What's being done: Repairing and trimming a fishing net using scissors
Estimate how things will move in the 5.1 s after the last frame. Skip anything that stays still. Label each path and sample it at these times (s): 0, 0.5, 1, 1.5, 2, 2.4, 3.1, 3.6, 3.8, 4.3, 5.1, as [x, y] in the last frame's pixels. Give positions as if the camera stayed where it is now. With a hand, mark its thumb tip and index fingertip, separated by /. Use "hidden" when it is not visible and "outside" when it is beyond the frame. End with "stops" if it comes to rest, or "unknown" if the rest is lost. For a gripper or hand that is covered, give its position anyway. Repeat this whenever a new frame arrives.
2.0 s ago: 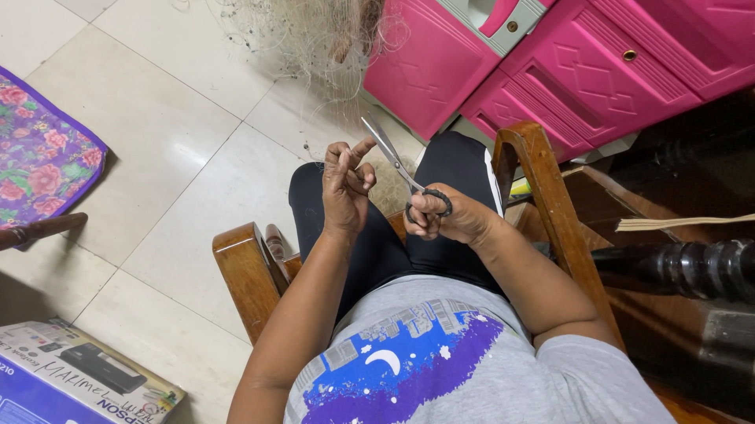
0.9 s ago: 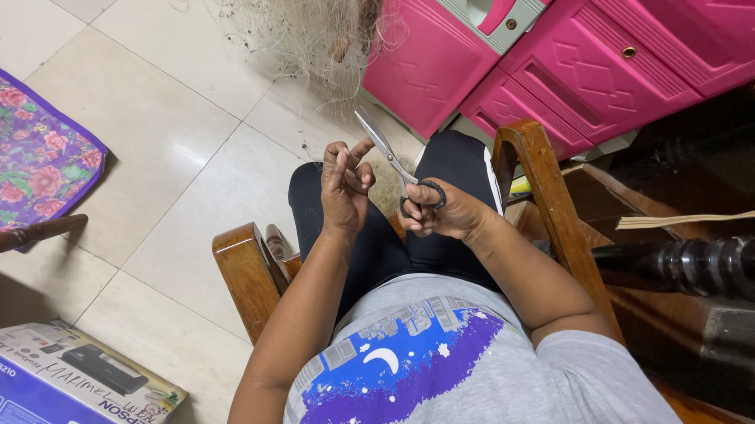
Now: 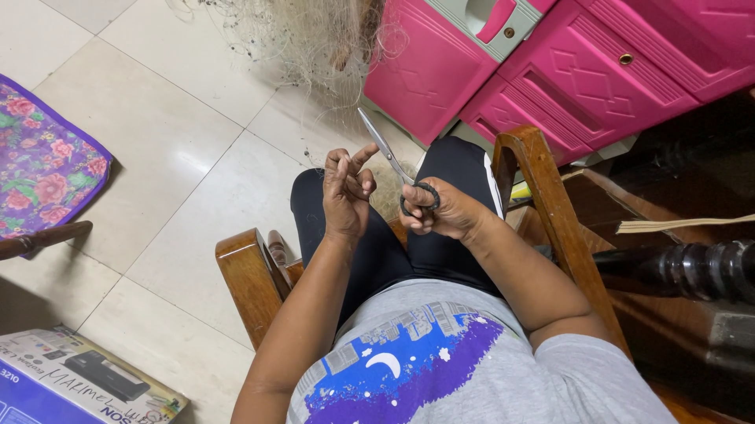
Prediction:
black-handled metal scissors: [399, 168] [419, 139] [381, 61] [404, 73] [403, 75] [394, 77] [381, 84] [381, 87] [385, 118] [404, 141] [385, 73]
translucent nylon fishing net: [321, 44] [317, 36] [319, 32] [318, 37] [310, 45] [304, 45] [305, 39] [308, 40] [302, 39] [294, 38] [302, 37]
left hand: [343, 159]/[344, 162] [344, 158]/[345, 160] [346, 159]/[346, 161] [321, 145]/[321, 148] [341, 134]/[342, 139] [323, 142]/[327, 149] [314, 142]/[321, 151] [314, 142]/[320, 150] [312, 141]/[320, 149] [312, 140]/[320, 146] [343, 144]/[344, 152]
right hand: [402, 188]/[418, 220] [405, 171]/[417, 180] [356, 97]/[361, 92] [369, 118]/[375, 113] [368, 123]/[372, 121] [363, 128]/[367, 125] [353, 131]/[357, 127] [354, 135]/[360, 130] [367, 150]/[375, 144] [435, 172]/[448, 162] [363, 118]/[361, 114]

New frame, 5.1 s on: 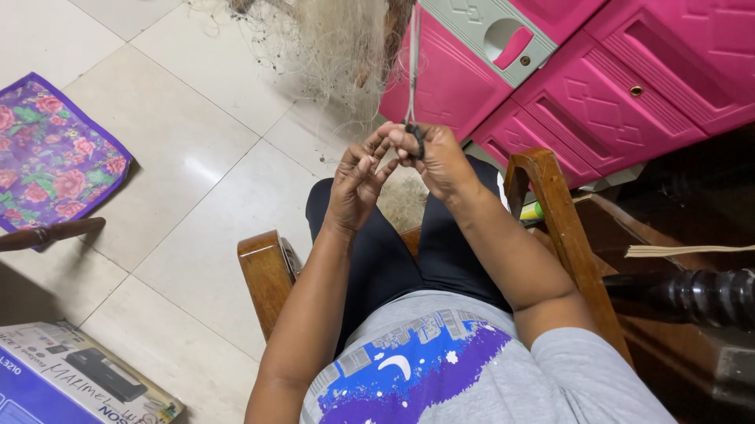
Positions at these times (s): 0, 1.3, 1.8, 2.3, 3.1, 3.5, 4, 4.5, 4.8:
black-handled metal scissors: [413, 92] [414, 82] [412, 86] [408, 178] [393, 184] stops
left hand: [369, 155]/[370, 163] [346, 153]/[350, 161] stops
right hand: [389, 131]/[386, 128] [384, 129]/[387, 123] [383, 132]/[387, 128] [401, 212]/[400, 237] [394, 208]/[398, 240] [391, 206]/[398, 238] [390, 208]/[403, 240] [392, 218]/[400, 248] [391, 216]/[400, 247]

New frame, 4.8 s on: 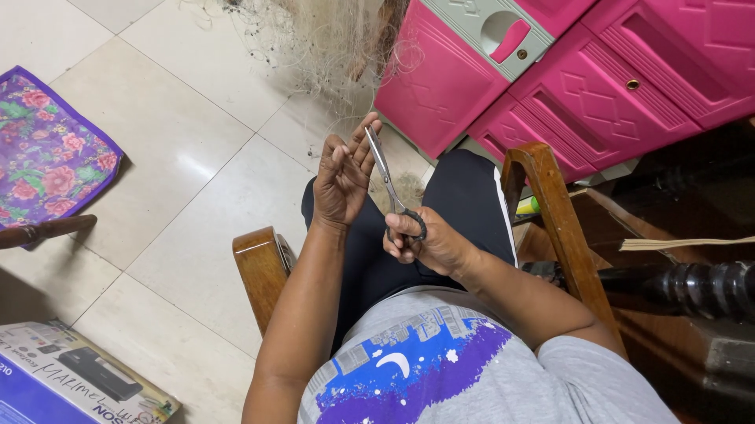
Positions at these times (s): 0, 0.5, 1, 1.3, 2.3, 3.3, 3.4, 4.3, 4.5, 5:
black-handled metal scissors: [389, 186] [387, 179] [387, 179] [409, 171] [455, 152] [561, 188] stops
translucent nylon fishing net: [336, 48] [337, 46] [335, 44] [335, 38] [333, 40] [370, 44] [366, 47] [349, 44] [356, 44] [376, 50]
left hand: [341, 147]/[345, 155] [341, 147]/[345, 156] [339, 147]/[344, 155] [332, 146]/[339, 153] [320, 129]/[319, 131] [315, 130]/[318, 137] [313, 132]/[317, 135] [340, 149]/[381, 134] [381, 161]/[410, 148] [381, 164]/[385, 138]
right hand: [387, 214]/[396, 246] [383, 209]/[396, 240] [385, 210]/[402, 238] [399, 201]/[410, 228] [445, 175]/[464, 173] [553, 227]/[577, 208] [555, 221]/[578, 204] [471, 172]/[468, 165] [420, 143]/[405, 142] [469, 148]/[465, 145]

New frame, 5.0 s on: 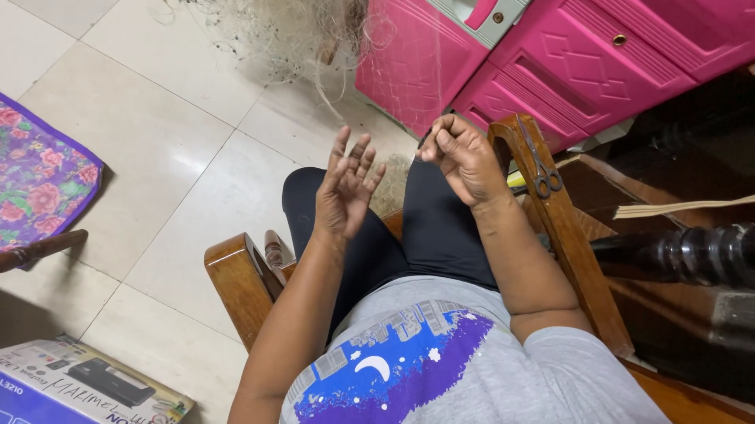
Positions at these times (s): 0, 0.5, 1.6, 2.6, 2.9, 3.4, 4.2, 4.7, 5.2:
translucent nylon fishing net: [324, 35] [317, 47] [322, 60] [312, 35] [319, 35] [336, 25] [335, 40] stops
left hand: [346, 159]/[349, 130] [350, 162]/[356, 158] [322, 157]/[337, 150] [412, 200]/[434, 210] [391, 203]/[414, 220] [285, 154]/[294, 166] [391, 165]/[390, 162] [399, 176]/[398, 171] [394, 168]/[392, 165]
right hand: [437, 132]/[433, 129] [427, 132]/[399, 138] [394, 157]/[396, 161] [445, 125]/[437, 128] [403, 135]/[372, 170] [432, 92]/[427, 96] [445, 132]/[441, 133] [398, 161]/[399, 160] [445, 136]/[444, 136]

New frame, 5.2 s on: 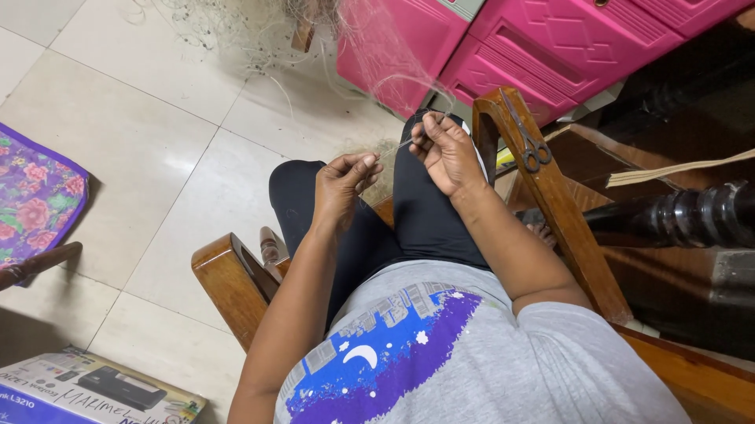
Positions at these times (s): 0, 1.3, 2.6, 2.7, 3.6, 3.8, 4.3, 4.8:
left hand: [375, 157]/[374, 154] [370, 153]/[392, 157] [377, 158]/[378, 157] [376, 156]/[376, 156] [378, 156]/[379, 155] [377, 156]/[379, 158] [374, 155]/[377, 159] [364, 150]/[367, 150]
right hand: [427, 119]/[425, 119] [432, 117]/[429, 118] [422, 126]/[422, 128] [426, 123]/[427, 125] [424, 129]/[421, 128] [425, 130]/[422, 128] [419, 135]/[416, 133] [426, 136]/[422, 138]

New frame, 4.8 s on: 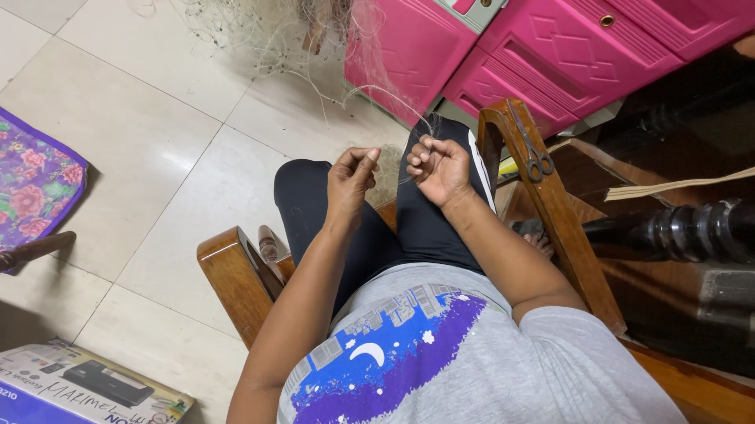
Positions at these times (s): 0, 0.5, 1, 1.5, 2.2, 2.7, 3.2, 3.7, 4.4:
translucent nylon fishing net: [310, 33] [306, 33] [302, 37] [296, 32] outside outside outside outside outside
left hand: [374, 151]/[377, 151] [373, 153]/[367, 157] [372, 149]/[371, 141] [364, 149]/[366, 149] [391, 115]/[390, 109] [406, 90]/[402, 93] [397, 82]/[394, 82] [397, 74]/[404, 46] [385, 80]/[394, 38]
right hand: [434, 141]/[430, 143] [448, 133]/[442, 135] [420, 152]/[417, 150] [427, 142]/[425, 142] [432, 111]/[433, 113] [440, 98]/[441, 100] [449, 96]/[448, 97] [445, 98]/[444, 99] [447, 102]/[446, 103]

